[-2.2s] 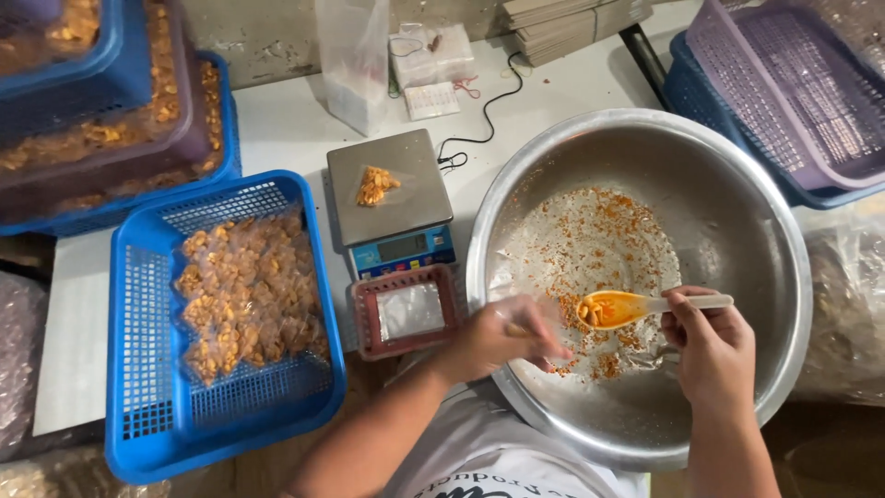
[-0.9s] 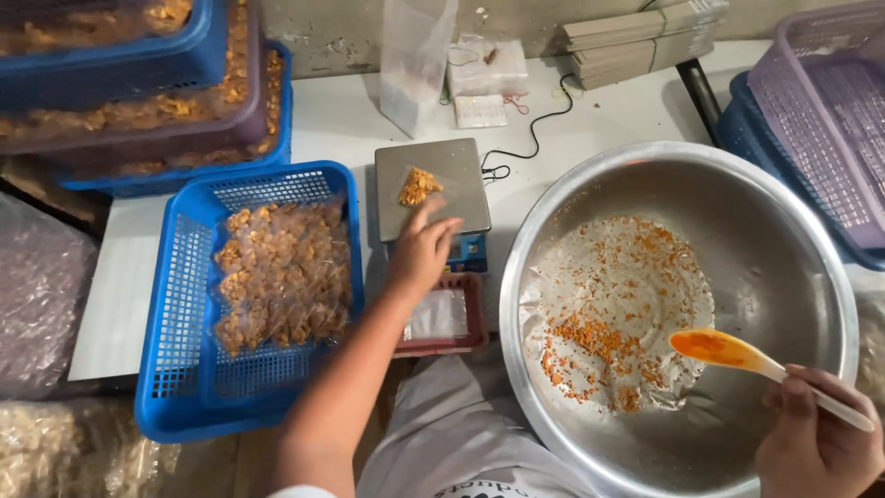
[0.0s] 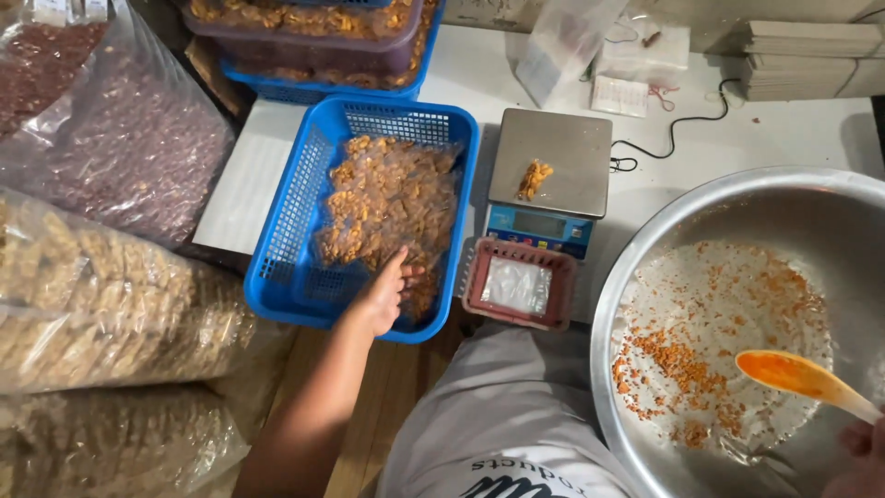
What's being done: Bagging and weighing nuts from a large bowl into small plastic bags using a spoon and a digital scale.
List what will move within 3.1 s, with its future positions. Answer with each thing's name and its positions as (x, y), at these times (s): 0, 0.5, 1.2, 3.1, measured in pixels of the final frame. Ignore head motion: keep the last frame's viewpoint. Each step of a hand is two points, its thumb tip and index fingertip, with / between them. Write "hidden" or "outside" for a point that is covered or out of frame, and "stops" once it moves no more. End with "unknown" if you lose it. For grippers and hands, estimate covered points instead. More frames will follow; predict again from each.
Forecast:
white plastic spoon stained orange: (819, 385) (784, 408) (568, 302) (811, 393)
left hand: (404, 250)/(423, 273) (460, 258)/(438, 244) (498, 239)/(495, 219) (661, 159)/(664, 178)
right hand: outside/(881, 403) (816, 427)/(819, 412) (598, 335)/(584, 305) (867, 459)/(844, 429)

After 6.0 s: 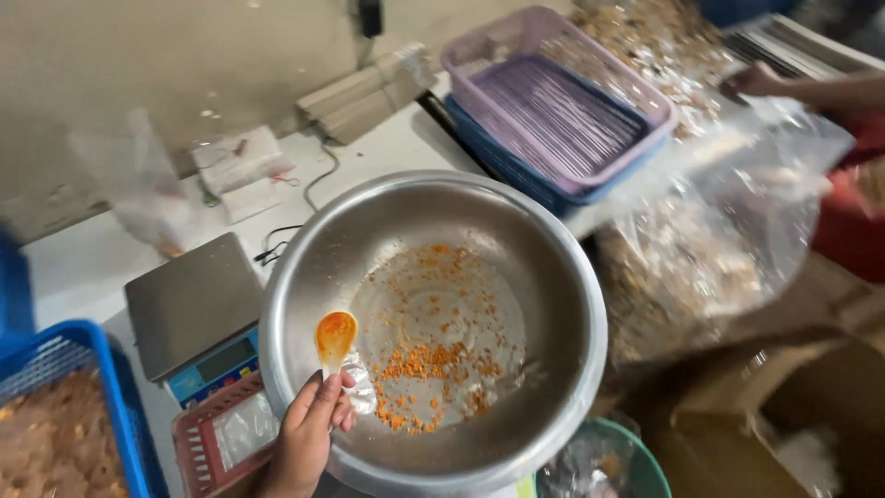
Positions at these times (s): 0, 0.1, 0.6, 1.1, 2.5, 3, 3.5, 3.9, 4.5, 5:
white plastic spoon stained orange: (333, 350) (339, 351) (409, 366) (421, 367) (444, 355) (440, 350) (436, 356) (443, 355) (431, 374) (424, 371)
crumpled clear plastic scrap: hidden (601, 479) (689, 434) (600, 433) (440, 352) (423, 361) (447, 355) (424, 364) (421, 369) (425, 344)
left hand: (332, 377)/(356, 388) (335, 380)/(359, 393) (396, 400)/(412, 412) (413, 401)/(425, 419) (431, 385)/(443, 397) (420, 392)/(433, 404) (424, 389)/(427, 404) (426, 402)/(435, 407) (425, 397)/(432, 410) (422, 398)/(427, 407)
right hand: (730, 273)/(736, 309) (667, 384)/(676, 402) (661, 451)/(663, 420) (635, 432)/(605, 432) (442, 360)/(447, 358) (430, 367)/(429, 357) (443, 356)/(465, 343) (435, 370)/(434, 361) (419, 366)/(414, 357) (428, 345)/(429, 331)

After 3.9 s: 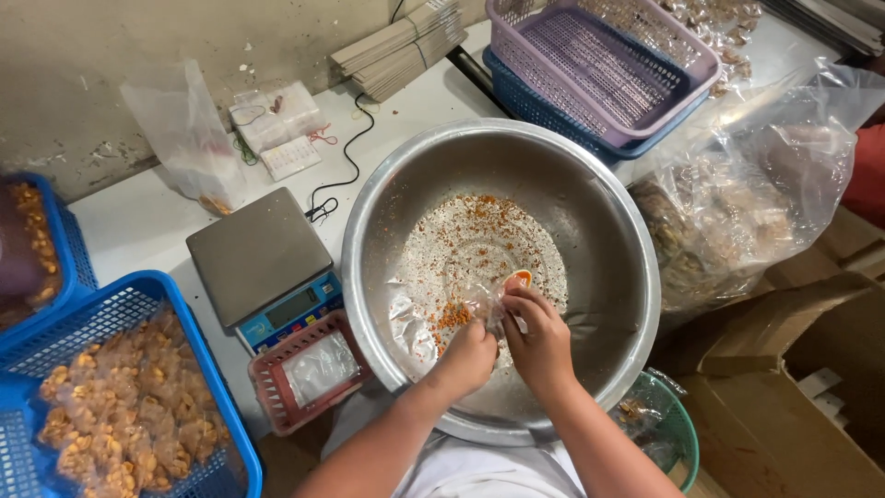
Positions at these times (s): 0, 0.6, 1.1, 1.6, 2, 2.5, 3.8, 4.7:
white plastic spoon stained orange: (506, 297) (492, 317) (488, 312) (478, 301) (486, 293) (484, 301) (483, 304) (472, 291)
crumpled clear plastic scrap: (495, 303) (500, 304) (491, 286) (557, 251) (491, 274) (501, 281) (504, 278) (471, 288)
left hand: (494, 339)/(499, 345) (487, 338)/(494, 349) (487, 337)/(494, 344) (474, 332)/(472, 332) (483, 323)/(487, 328) (480, 324)/(490, 333) (482, 329)/(485, 331) (470, 330)/(469, 332)
right hand: (505, 308)/(506, 300) (497, 302)/(494, 294) (494, 287)/(496, 274) (551, 251)/(554, 245) (495, 284)/(495, 281) (489, 293)/(508, 259) (502, 286)/(527, 255) (473, 294)/(476, 278)

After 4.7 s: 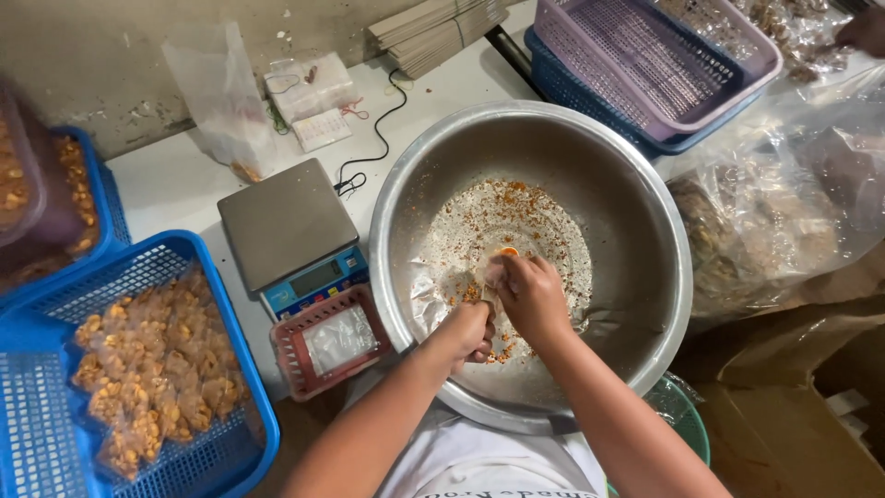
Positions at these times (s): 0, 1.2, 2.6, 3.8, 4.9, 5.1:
white plastic spoon stained orange: (496, 277) (472, 285) (488, 263) (478, 267) (470, 257) (479, 258)
crumpled clear plastic scrap: (496, 274) (479, 258) (482, 273) (497, 241) (505, 248) (496, 267)
left hand: (491, 316)/(490, 318) (477, 315)/(480, 318) (475, 304)/(485, 317) (477, 297)/(484, 298) (467, 293)/(472, 295) (473, 296)/(481, 308)
right hand: (497, 281)/(502, 265) (473, 262)/(486, 257) (482, 274)/(495, 276) (482, 245)/(495, 234) (509, 247)/(502, 242) (489, 261)/(493, 256)

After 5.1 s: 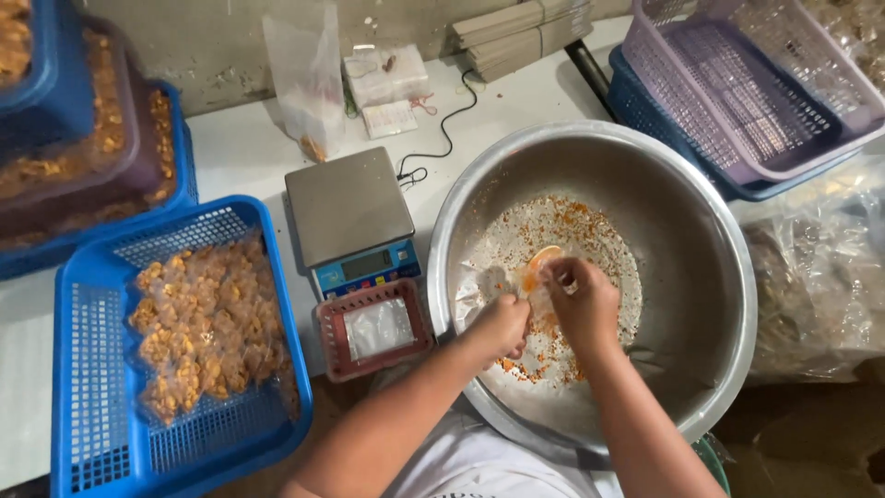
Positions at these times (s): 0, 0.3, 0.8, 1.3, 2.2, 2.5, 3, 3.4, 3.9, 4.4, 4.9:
crumpled clear plastic scrap: (550, 286) (537, 286) (570, 258) (537, 274) (533, 284) (544, 277) (557, 267) (546, 269) (537, 280) (556, 254) (538, 277)
left hand: (522, 311)/(528, 325) (520, 330)/(517, 328) (520, 312)/(514, 322) (527, 299)/(521, 312) (527, 319)/(522, 327) (518, 331)/(516, 333) (524, 312)/(524, 313) (526, 305)/(530, 317) (523, 312)/(528, 319) (526, 316)/(528, 317) (534, 323)/(534, 325)
right hand: (544, 279)/(549, 275) (530, 289)/(539, 286) (578, 263)/(587, 264) (540, 283)/(546, 269) (534, 289)/(542, 283) (551, 281)/(558, 276) (561, 266)/(569, 259) (551, 269)/(554, 268) (537, 281)/(543, 273) (566, 252)/(573, 256) (537, 279)/(546, 277)

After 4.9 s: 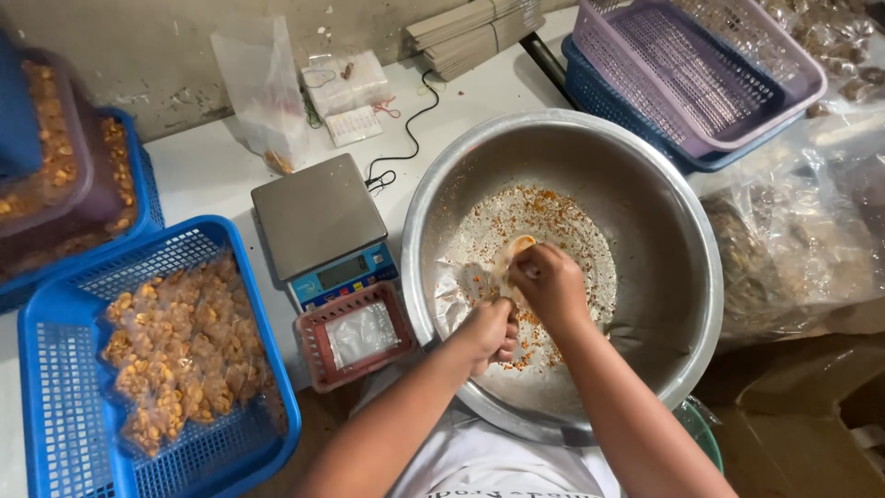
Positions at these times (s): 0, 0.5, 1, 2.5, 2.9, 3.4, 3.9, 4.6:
white plastic spoon stained orange: (509, 270) (512, 266) (513, 277) (513, 287) (520, 291) (519, 293) (521, 292) (518, 282)
crumpled clear plastic scrap: (512, 268) (579, 217) (526, 256) (566, 247) (548, 257) (539, 269) (535, 266) (514, 289)
left hand: (512, 314)/(513, 316) (506, 306)/(503, 307) (511, 311)/(514, 314) (511, 327)/(504, 325) (518, 327)/(512, 325) (520, 326)/(520, 325) (518, 328)/(517, 327) (502, 332)/(503, 332)
right hand: (511, 270)/(519, 267) (568, 231)/(572, 234) (527, 257)/(534, 244) (581, 246)/(587, 238) (544, 266)/(564, 242) (526, 277)/(542, 260) (541, 268)/(548, 266) (513, 289)/(520, 286)

